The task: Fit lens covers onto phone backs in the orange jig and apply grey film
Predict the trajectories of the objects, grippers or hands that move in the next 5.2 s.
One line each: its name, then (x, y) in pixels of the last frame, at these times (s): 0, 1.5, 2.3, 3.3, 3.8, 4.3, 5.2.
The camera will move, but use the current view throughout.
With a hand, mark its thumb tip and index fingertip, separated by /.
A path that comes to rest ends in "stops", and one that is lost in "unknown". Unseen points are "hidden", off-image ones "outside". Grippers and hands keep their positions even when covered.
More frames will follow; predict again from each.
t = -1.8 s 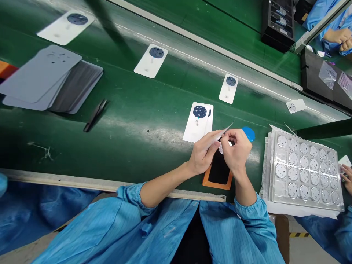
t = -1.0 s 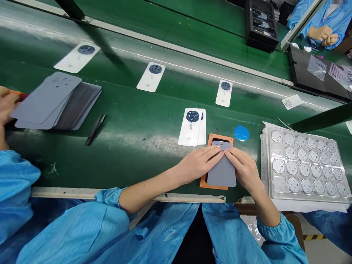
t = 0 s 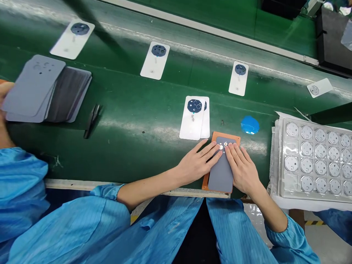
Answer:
white phone back with grey inner side: (222, 166) (310, 83) stops
white phone back with grey inner side: (239, 78) (239, 78) (230, 100) (187, 106) (185, 101) (181, 107) (203, 127)
round white lens cover: (292, 130) hidden hidden (289, 136) (227, 141) stops
round blue protective film: hidden hidden hidden (196, 127) (200, 122) (212, 121) hidden
left hand: (210, 162)/(223, 154) (220, 185)/(236, 159) (216, 134)/(222, 109) (200, 116)/(198, 109) (189, 106)/(198, 110) (205, 122)/(203, 119) (211, 130)/(219, 123)
right hand: (232, 166)/(226, 148) (272, 83)/(271, 89) (250, 107)/(249, 111) (289, 138)/(291, 133) (228, 137)/(235, 140) (226, 139)/(235, 137) (222, 125)/(219, 129)

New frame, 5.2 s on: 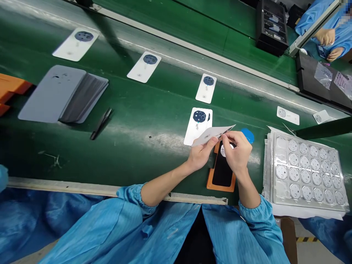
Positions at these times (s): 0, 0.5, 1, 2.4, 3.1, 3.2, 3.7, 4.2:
white phone back with grey inner side: (213, 135) (221, 140) (206, 121) (228, 164) (236, 167) (257, 162) (254, 156) (278, 111)
round white lens cover: (225, 150) (225, 150) (225, 150) hidden hidden (235, 155) (237, 158) (272, 109)
left hand: (217, 138)/(222, 132) (221, 147)/(226, 134) (208, 126)/(212, 121) (214, 164)/(224, 156) (219, 164)/(224, 145) (225, 159)/(226, 144) (232, 155)/(227, 161) (223, 145)/(223, 145)
right hand: (225, 135)/(222, 138) (226, 136)/(222, 138) (258, 141)/(259, 144) (234, 164)/(227, 149) (240, 170)/(234, 161) (249, 165)/(244, 156) (243, 155)/(245, 143) (240, 107)/(246, 109)

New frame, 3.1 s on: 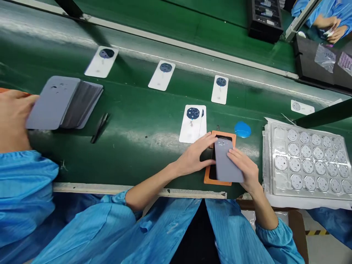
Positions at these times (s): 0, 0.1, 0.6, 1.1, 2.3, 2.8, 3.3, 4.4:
white phone back with grey inner side: (227, 160) (246, 152) (243, 147) (265, 97) stops
white phone back with grey inner side: (220, 89) (220, 89) (220, 89) (220, 89) (203, 121) (188, 115) (183, 114) (206, 133)
round white lens cover: hidden (225, 147) (225, 149) (257, 96) stops
round white lens cover: hidden hidden hidden hidden (294, 136) (254, 147) (223, 144) (220, 141)
left hand: (214, 158)/(218, 139) (218, 153)/(219, 138) (224, 148)/(219, 154) (216, 139)/(216, 139) (204, 129)/(202, 129) (197, 120)/(197, 118) (189, 117)/(194, 116) (207, 138)/(215, 129)
right hand: (236, 163)/(228, 154) (244, 158)/(238, 148) (237, 147)/(239, 136) (234, 99)/(240, 102) (292, 136)/(295, 135) (257, 149)/(259, 145) (224, 141)/(231, 142) (216, 132)/(213, 134)

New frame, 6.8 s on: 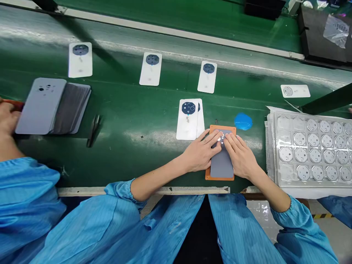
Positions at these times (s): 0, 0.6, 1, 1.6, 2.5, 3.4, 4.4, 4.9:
white phone back with grey inner side: (222, 155) (222, 155) (221, 161) (220, 162) (222, 156) (249, 162) (278, 67) (281, 72)
round white lens cover: hidden hidden hidden hidden hidden hidden (264, 86) (280, 85)
left hand: (212, 156)/(220, 145) (209, 158)/(219, 145) (212, 159)/(220, 145) (229, 136)/(228, 131) (229, 140)/(229, 130) (228, 151)/(228, 149) (212, 125)/(211, 128) (201, 119)/(202, 130)
right hand: (227, 156)/(223, 140) (232, 162)/(225, 146) (226, 161)/(226, 143) (228, 162)/(225, 146) (231, 167)/(226, 148) (250, 151)/(249, 149) (260, 93)/(263, 91) (235, 92)/(256, 79)

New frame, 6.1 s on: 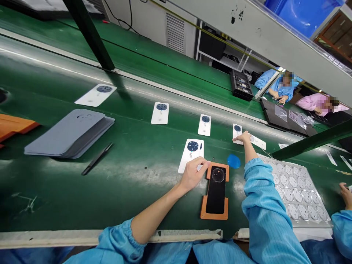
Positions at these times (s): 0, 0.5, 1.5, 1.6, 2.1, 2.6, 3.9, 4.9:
white phone back with grey inner side: (237, 133) (218, 166) (197, 146) (197, 147) (191, 145) (192, 146) (208, 158) (208, 160)
round white lens cover: hidden hidden (252, 182) (235, 182) (221, 171) (219, 174) stops
left hand: (209, 162)/(208, 169) (208, 165)/(213, 155) (197, 148)/(196, 144) (196, 147)/(196, 144) (194, 147)/(196, 145) (201, 153)/(200, 152) (207, 164)/(214, 163) (208, 167)/(215, 159)
right hand: (230, 139)/(247, 133) (227, 169)/(225, 171) (256, 179)/(255, 175) (240, 179)/(237, 178) (223, 170)/(224, 171) (218, 170)/(215, 168) (216, 162)/(214, 165) (217, 162)/(213, 164)

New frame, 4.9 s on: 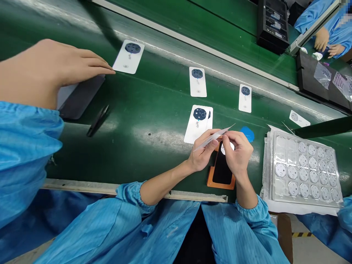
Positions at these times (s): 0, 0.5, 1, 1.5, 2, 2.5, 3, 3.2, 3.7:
white phone back with grey inner side: (215, 136) (216, 134) (213, 125) (220, 137) (224, 139) (207, 118) (230, 163) (228, 162) (226, 163)
round blue protective film: hidden (228, 133) (225, 129) (231, 130) (240, 132) (247, 134) stops
left hand: (215, 141)/(224, 132) (215, 138)/(222, 134) (212, 130)/(220, 128) (221, 144)/(225, 140) (223, 148)/(228, 135) (206, 120)/(212, 118) (221, 159)/(235, 155) (220, 159)/(233, 155) (218, 156)/(225, 153)
right hand: (227, 136)/(222, 138) (231, 138)/(228, 141) (237, 137)/(237, 139) (230, 137)/(225, 137) (229, 137)/(224, 137) (259, 140)/(259, 142) (241, 164)/(232, 154) (239, 162)/(230, 153) (236, 161)/(229, 151)

